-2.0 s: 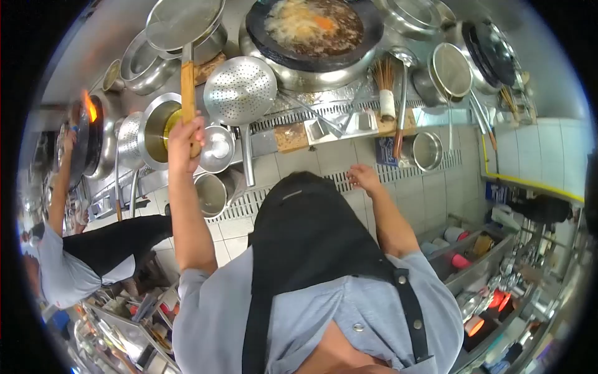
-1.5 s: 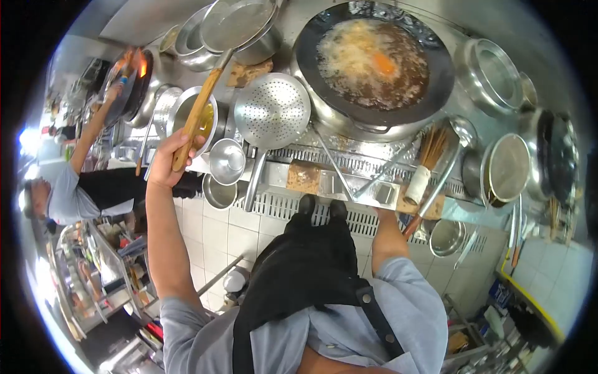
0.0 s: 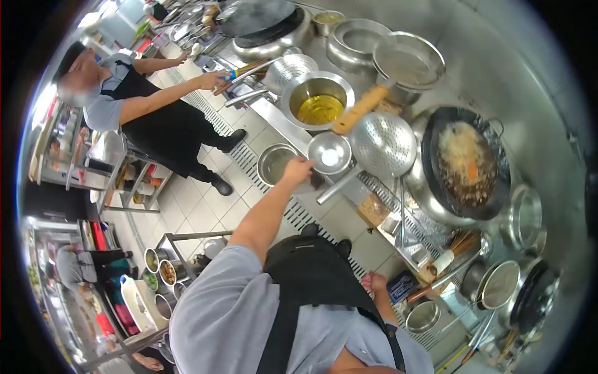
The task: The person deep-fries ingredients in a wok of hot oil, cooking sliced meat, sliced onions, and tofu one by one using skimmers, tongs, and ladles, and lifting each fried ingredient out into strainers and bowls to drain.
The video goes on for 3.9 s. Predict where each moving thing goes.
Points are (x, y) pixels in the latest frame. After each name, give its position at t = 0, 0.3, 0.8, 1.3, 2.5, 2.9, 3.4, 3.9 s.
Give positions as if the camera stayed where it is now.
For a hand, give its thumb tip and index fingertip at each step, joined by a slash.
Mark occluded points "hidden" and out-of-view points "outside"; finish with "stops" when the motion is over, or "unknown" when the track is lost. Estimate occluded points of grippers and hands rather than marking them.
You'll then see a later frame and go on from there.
small steel bowl: (329, 152) (318, 155) (217, 284) outside outside hidden hidden hidden
left hand: (310, 162)/(306, 165) (304, 162)/(304, 163) (228, 290)/(229, 294) outside (274, 283)/(273, 279) (272, 277)/(273, 286) (285, 219)/(288, 215) (332, 273)/(344, 267)
right hand: (367, 270)/(364, 275) (352, 250)/(351, 253) (300, 247)/(304, 253) (266, 302)/(271, 303) (310, 292)/(304, 284) (316, 267)/(311, 266) (302, 251)/(310, 239) (325, 272)/(330, 271)

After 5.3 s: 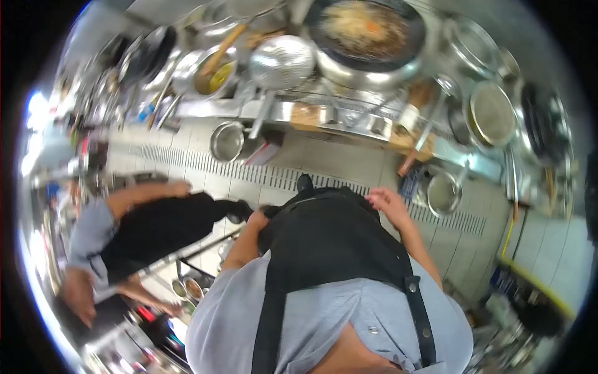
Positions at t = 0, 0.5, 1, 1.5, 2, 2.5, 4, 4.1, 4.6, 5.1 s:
long steel ladle with wooden grip: (429, 124) (429, 124) (432, 122) (433, 116) (432, 120) (454, 87) (404, 30) (405, 31) (392, 32) (391, 34)
left hand: (267, 217)/(263, 214) (188, 197)/(188, 194) (300, 207)/(297, 206) (267, 219)/(266, 216) (254, 193)/(251, 196) (286, 187)/(283, 184) (293, 202)/(298, 217) (288, 201)/(292, 210) (253, 204)/(253, 203) (247, 198)/(247, 195)
right hand: (368, 196)/(365, 191) (367, 208)/(370, 210) (407, 139)/(419, 140) (390, 122)/(410, 118) (407, 151)/(421, 153) (419, 135)/(420, 140) (402, 81)/(402, 77) (400, 83)/(403, 80) (384, 52)/(381, 54) (380, 69)/(381, 70)

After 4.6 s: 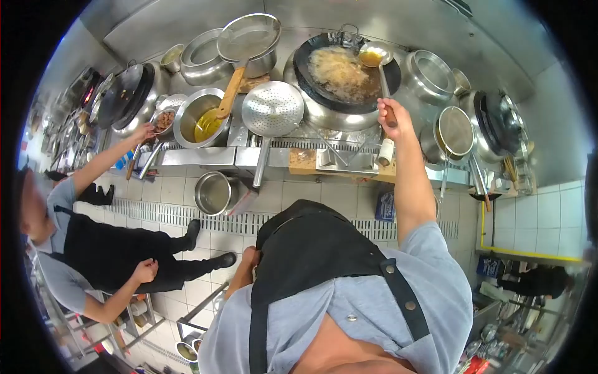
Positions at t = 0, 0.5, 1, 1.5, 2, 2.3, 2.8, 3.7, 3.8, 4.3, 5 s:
long steel ladle with wooden grip: (382, 79) (386, 83) (393, 95) (400, 94) (392, 94) (411, 144) stops
left hand: (256, 252)/(254, 251) (251, 246)/(248, 244) (279, 255)/(276, 250) (285, 263)/(281, 260) (274, 276)/(271, 274) (273, 261)/(271, 253) (273, 256)/(269, 243) (335, 322)/(333, 314) (343, 339)/(337, 324) (381, 345)/(360, 333) (381, 329)/(370, 319)
right hand: (382, 99)/(379, 100) (384, 115)/(383, 116) (395, 133)/(396, 134) (398, 118)/(398, 120) (391, 128)/(391, 130) (393, 169)/(400, 166) (372, 193)/(372, 188) (342, 319)/(332, 314) (345, 325)/(335, 320) (358, 312)/(351, 303) (361, 335)/(353, 328)

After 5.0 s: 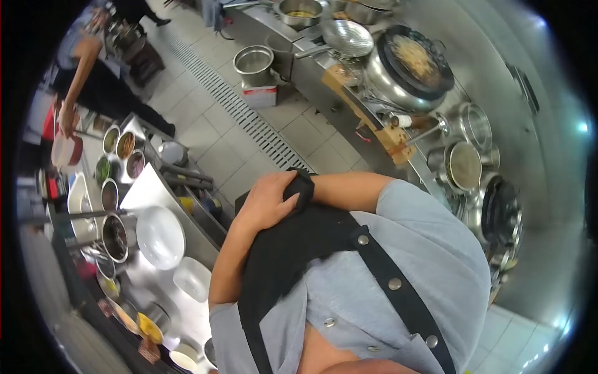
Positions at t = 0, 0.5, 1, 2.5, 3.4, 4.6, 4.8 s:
mesh strainer with wooden handle: (370, 3) (370, 3) (370, 3) (370, 3) outside (421, 61) (421, 62)
left hand: (294, 192)/(292, 174) (262, 213)/(263, 201) (270, 214)/(273, 188) (219, 202)/(220, 200) (190, 151)/(191, 152) (202, 143)/(202, 140) (207, 139)/(207, 135)
right hand: (262, 211)/(260, 202) (261, 217)/(259, 211) (245, 223)/(241, 216) (300, 33)/(293, 36) outside (410, 68)/(409, 69) (413, 68)/(412, 69)

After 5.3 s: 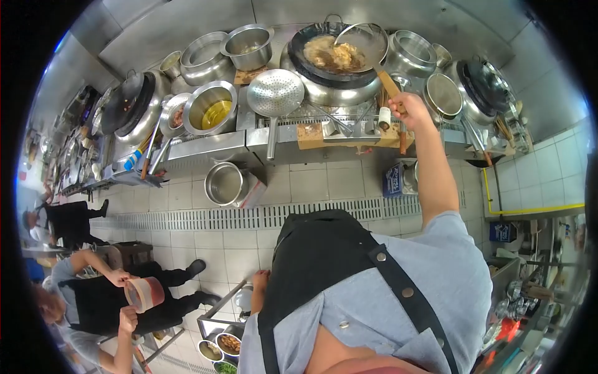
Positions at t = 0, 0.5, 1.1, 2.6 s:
mesh strainer with wooden handle: (366, 52) (364, 42) (361, 32) (367, 47)
left hand: (265, 269)/(265, 270) (265, 265)/(266, 267) (268, 271)/(266, 271) (283, 251)/(282, 253)
right hand: (391, 99)/(390, 98) (390, 101)/(389, 97) (404, 106)/(405, 91) (406, 101)/(398, 95)

